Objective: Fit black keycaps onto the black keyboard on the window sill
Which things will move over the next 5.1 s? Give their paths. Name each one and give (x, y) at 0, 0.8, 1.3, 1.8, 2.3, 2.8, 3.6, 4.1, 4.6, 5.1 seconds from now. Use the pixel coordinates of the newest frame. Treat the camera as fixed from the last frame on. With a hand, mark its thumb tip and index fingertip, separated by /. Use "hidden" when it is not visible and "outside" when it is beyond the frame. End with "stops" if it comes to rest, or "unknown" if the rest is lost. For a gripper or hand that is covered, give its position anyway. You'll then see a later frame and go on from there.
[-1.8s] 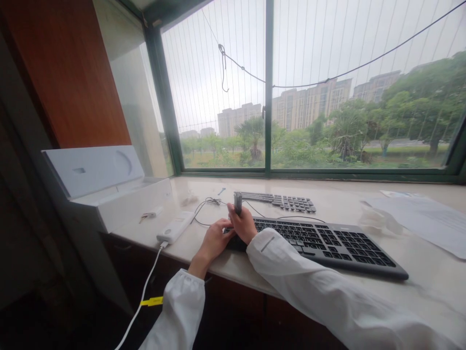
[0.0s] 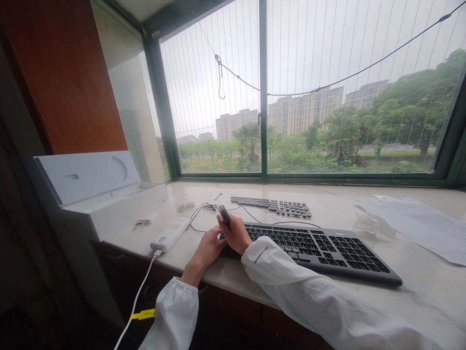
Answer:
dark gray keycap puller tool: (225, 217) (225, 217) (224, 217) (211, 233) (236, 210) (232, 218) (228, 220) (229, 226) (230, 226) hidden
black keycap: hidden hidden hidden hidden hidden hidden (222, 231) (220, 203) (233, 198) (236, 198)
left hand: (231, 237)/(234, 235) (230, 237)/(233, 235) (231, 238)/(233, 236) (224, 239)/(226, 240) (228, 229)/(228, 225) (226, 232)/(229, 227) (226, 230)/(227, 227) (219, 204)/(215, 202) (232, 200)/(230, 198) (234, 201)/(234, 200)
right hand: (220, 217)/(223, 227) (220, 218)/(221, 227) (220, 218)/(223, 227) (213, 237)/(213, 238) (233, 212)/(234, 221) (230, 223)/(233, 230) (227, 226)/(231, 231) (238, 230)/(239, 227) stops

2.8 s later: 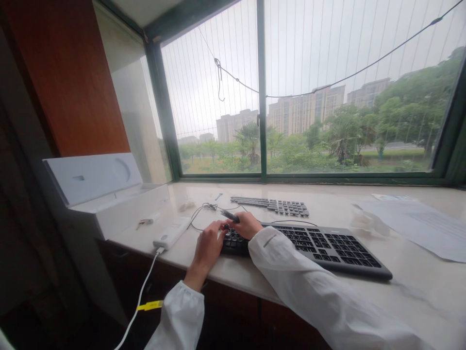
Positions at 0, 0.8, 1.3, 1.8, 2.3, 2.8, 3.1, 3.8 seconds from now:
black keycap: hidden (221, 229) (219, 202) (233, 197) (235, 198) stops
left hand: (226, 230)/(228, 225) (225, 229)/(227, 226) (218, 203)/(215, 202) (232, 199)/(230, 198) (234, 201)/(234, 200) stops
right hand: (229, 221)/(232, 228) (226, 225)/(231, 230) (237, 228)/(238, 226) stops

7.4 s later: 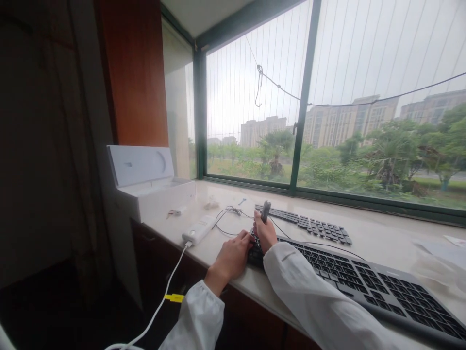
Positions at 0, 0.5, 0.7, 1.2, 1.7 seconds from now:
dark gray keycap puller tool: (265, 213) (261, 214) (260, 215) (254, 218) (252, 221)

